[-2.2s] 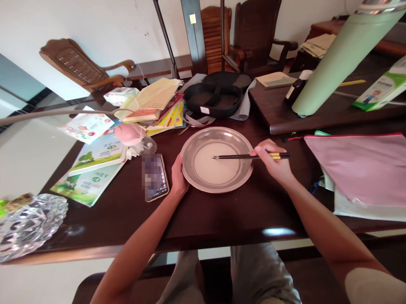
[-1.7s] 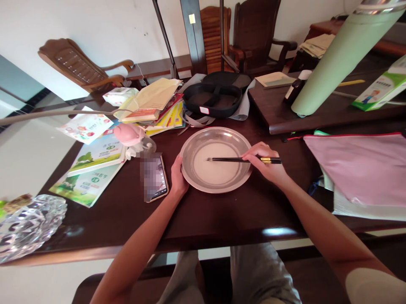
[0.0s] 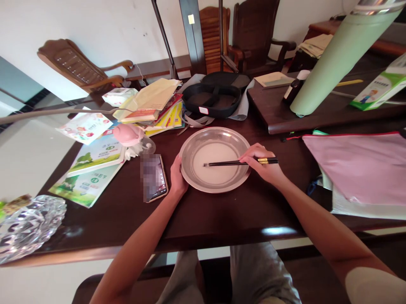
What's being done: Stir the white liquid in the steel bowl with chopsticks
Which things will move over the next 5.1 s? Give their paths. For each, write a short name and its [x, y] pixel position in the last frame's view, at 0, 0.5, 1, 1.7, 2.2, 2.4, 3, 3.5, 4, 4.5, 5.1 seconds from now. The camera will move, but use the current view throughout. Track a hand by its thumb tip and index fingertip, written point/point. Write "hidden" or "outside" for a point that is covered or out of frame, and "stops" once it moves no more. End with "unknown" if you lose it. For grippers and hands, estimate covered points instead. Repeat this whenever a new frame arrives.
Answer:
pair of black chopsticks with gold bands: [241, 162] [245, 163] [253, 161] [247, 147] [257, 165] [239, 163] [261, 160] [252, 145] [255, 150] stops
right hand: [242, 154]/[242, 163] [248, 151]/[246, 162] [258, 146]/[253, 161] [239, 133]/[245, 148] [252, 151]/[253, 165] [233, 155]/[238, 164] [255, 143]/[255, 160] [253, 129]/[252, 147] [258, 135]/[255, 150] stops

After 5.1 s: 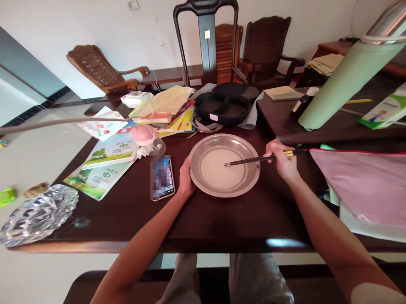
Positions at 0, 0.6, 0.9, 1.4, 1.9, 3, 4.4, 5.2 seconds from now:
pair of black chopsticks with gold bands: [264, 158] [265, 158] [247, 165] [251, 166] [256, 166] [252, 166] [267, 158] [248, 164]
right hand: [268, 145]/[263, 158] [271, 144]/[265, 158] [253, 155]/[249, 165] [254, 154]/[252, 166] [259, 151]/[256, 165] [256, 154]/[253, 165] [273, 144]/[267, 159] [250, 158]/[249, 166]

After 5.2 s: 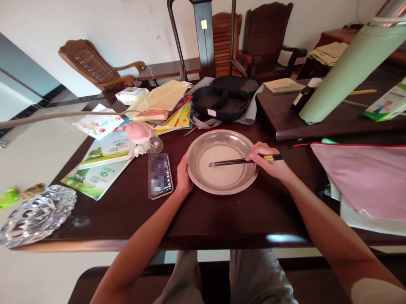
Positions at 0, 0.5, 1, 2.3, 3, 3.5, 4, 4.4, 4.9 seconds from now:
pair of black chopsticks with gold bands: [246, 160] [249, 161] [248, 162] [269, 156] [249, 162] [247, 162] [250, 161] [260, 161] [261, 161]
right hand: [249, 154]/[248, 162] [249, 153]/[250, 162] [248, 155]/[249, 162] [276, 139]/[269, 156] [250, 153]/[249, 161] [249, 154]/[248, 162] [251, 152]/[250, 161] [261, 147]/[260, 161] [262, 147]/[260, 162]

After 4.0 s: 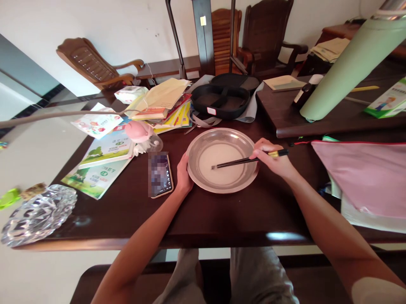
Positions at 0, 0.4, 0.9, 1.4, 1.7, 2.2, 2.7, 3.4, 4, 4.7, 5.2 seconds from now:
pair of black chopsticks with gold bands: [250, 160] [260, 160] [261, 160] [258, 160] [263, 154] [263, 154] [263, 152] [259, 160] [247, 158] [268, 154] [268, 155]
right hand: [251, 150]/[250, 159] [262, 145]/[260, 160] [262, 145]/[261, 160] [260, 147]/[258, 160] [265, 140]/[261, 154] [267, 140]/[262, 154] [267, 140]/[262, 154] [260, 146]/[259, 160] [247, 153]/[249, 159] [271, 138]/[266, 155] [270, 140]/[266, 157]

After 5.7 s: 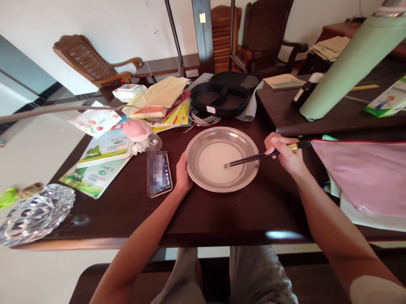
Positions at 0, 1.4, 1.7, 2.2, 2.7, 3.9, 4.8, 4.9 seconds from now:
pair of black chopsticks with gold bands: [267, 155] [269, 153] [246, 157] [247, 157] [250, 156] [262, 158] [269, 153] [264, 158]
right hand: [269, 139]/[264, 156] [273, 136]/[267, 154] [244, 155]/[249, 160] [246, 152]/[249, 158] [249, 149]/[251, 158] [263, 142]/[261, 159] [272, 136]/[267, 154] [266, 141]/[262, 158]

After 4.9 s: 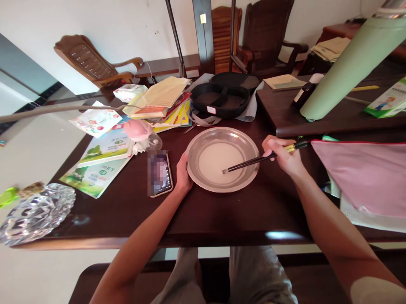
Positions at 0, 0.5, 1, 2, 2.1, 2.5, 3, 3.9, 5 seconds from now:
pair of black chopsticks with gold bands: [265, 158] [264, 157] [260, 158] [251, 159] [245, 157] [249, 159] [246, 160] [250, 160] [252, 153]
right hand: [266, 142]/[262, 158] [265, 142]/[262, 157] [260, 145]/[259, 159] [252, 149]/[251, 160] [244, 153]/[247, 159] [251, 148]/[250, 159] [247, 152]/[248, 161] [251, 150]/[252, 161] [252, 147]/[253, 156]

